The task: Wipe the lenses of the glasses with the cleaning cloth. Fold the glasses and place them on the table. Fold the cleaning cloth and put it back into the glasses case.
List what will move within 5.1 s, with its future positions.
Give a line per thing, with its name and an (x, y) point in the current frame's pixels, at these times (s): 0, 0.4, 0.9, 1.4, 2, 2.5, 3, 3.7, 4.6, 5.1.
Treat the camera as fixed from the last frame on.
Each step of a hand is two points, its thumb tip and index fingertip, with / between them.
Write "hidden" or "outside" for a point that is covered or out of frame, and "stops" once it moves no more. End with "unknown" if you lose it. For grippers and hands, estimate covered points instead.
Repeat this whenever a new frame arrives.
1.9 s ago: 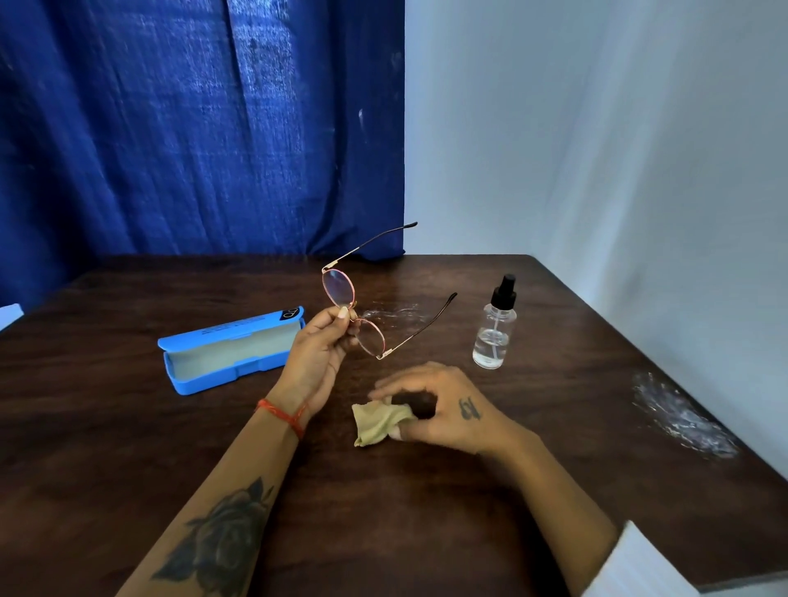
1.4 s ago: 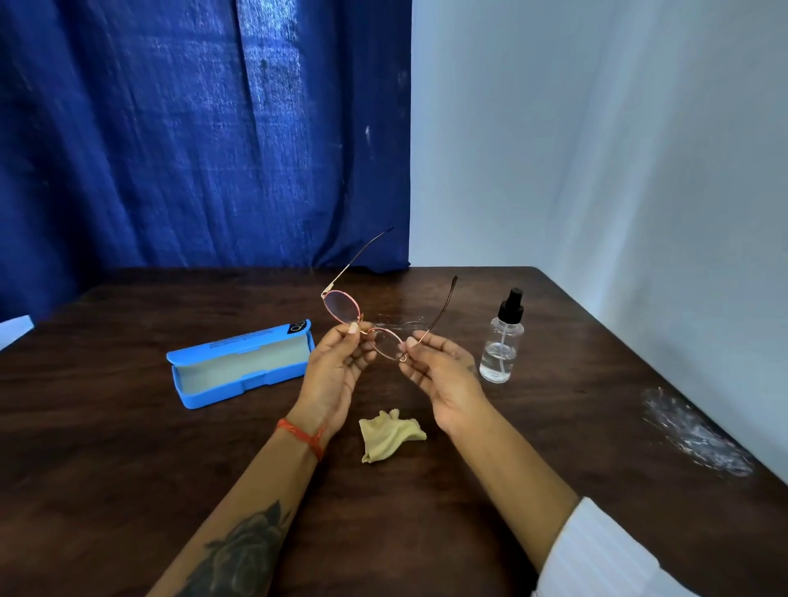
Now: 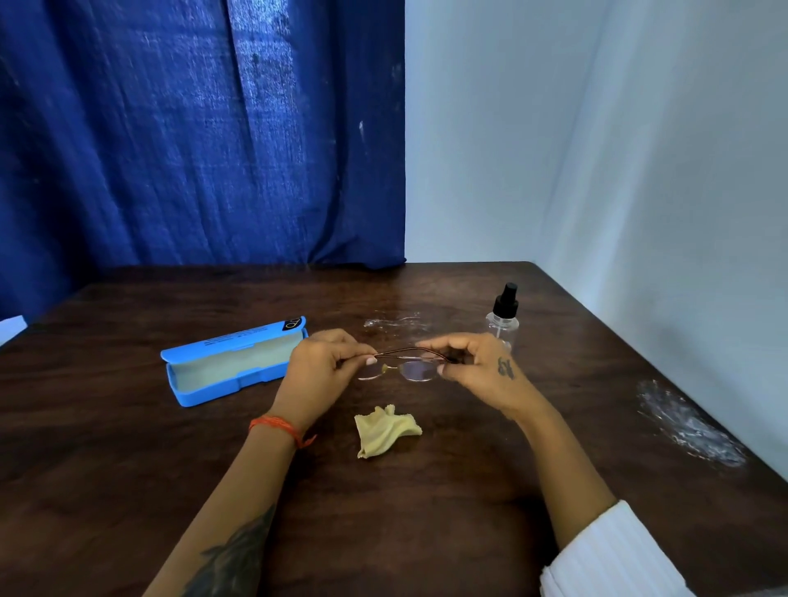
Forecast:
yellow cleaning cloth: (384, 430) (384, 430) (384, 430) (384, 430) (380, 435) (373, 433) (392, 403) (380, 453) (385, 441) (294, 384)
left hand: (371, 359)/(375, 349) (374, 367)/(383, 358) (374, 384)/(386, 376) (392, 401)/(397, 374) (375, 428)/(380, 389) (375, 408)/(375, 365) (369, 433)/(373, 419) (301, 459)/(328, 450) (334, 443)/(330, 433) (226, 398)/(219, 386)
right hand: (435, 368)/(415, 343) (430, 371)/(423, 362) (448, 401)/(439, 389) (419, 391)/(411, 376) (392, 433)/(388, 420) (366, 424)/(364, 403) (398, 352)/(394, 330) (438, 467)/(441, 464) (433, 444)/(432, 432) (357, 377)/(354, 366)

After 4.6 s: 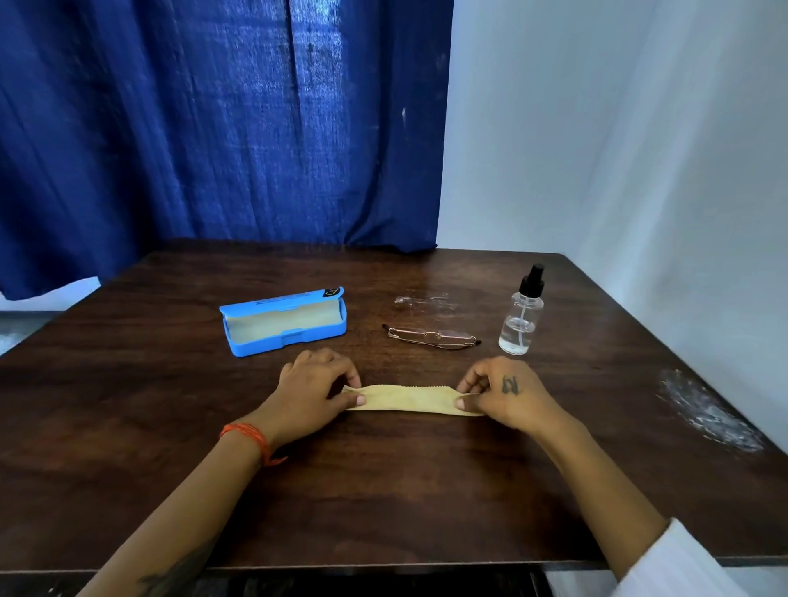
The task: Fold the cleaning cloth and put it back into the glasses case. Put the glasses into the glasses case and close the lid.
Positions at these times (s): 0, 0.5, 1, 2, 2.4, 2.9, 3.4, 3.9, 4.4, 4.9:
thin metal-framed glasses: (432, 337) (432, 337) (432, 337) (432, 337) (432, 337) (432, 337) (424, 331) (412, 327) (304, 313) (298, 317)
yellow cleaning cloth: (411, 399) (334, 340) (286, 319) (282, 319) (286, 317) (288, 324) stops
left hand: (366, 396)/(363, 386) (275, 347)/(271, 335) (229, 329)/(231, 318) (278, 349)/(273, 323) (267, 333)/(263, 312) (273, 311)/(243, 284) (275, 313)/(266, 298) (277, 313)/(267, 298) (269, 308)/(268, 297) (268, 308)/(268, 296)
right hand: (454, 405)/(455, 395) (389, 340)/(388, 329) (338, 310)/(334, 304) (287, 343)/(308, 324) (319, 341)/(318, 311) (433, 354)/(437, 338) (436, 343)/(424, 335) (423, 340)/(424, 334) (325, 341)/(320, 333) (314, 333)/(310, 329)

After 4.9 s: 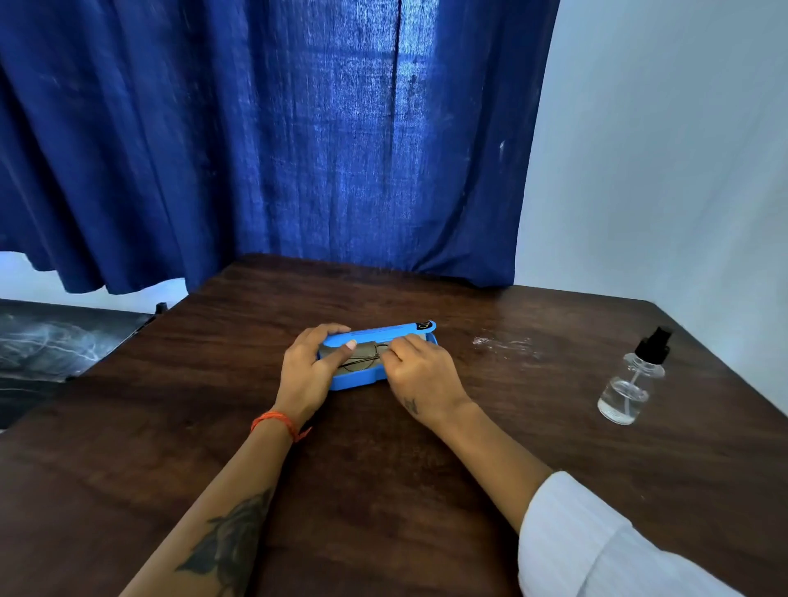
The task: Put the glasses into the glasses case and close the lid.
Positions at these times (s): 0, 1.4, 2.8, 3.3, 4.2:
blue glasses case: (376, 357) (385, 363) (392, 368) (450, 368) (537, 345)
left hand: (350, 343)/(351, 329) (352, 346)/(357, 335) (368, 377)/(373, 349) (424, 364)/(397, 323) (534, 254)/(498, 207)
right hand: (395, 375)/(393, 371) (395, 369)/(390, 373) (418, 362)/(418, 332) (476, 367)/(501, 332) (550, 242)/(567, 216)

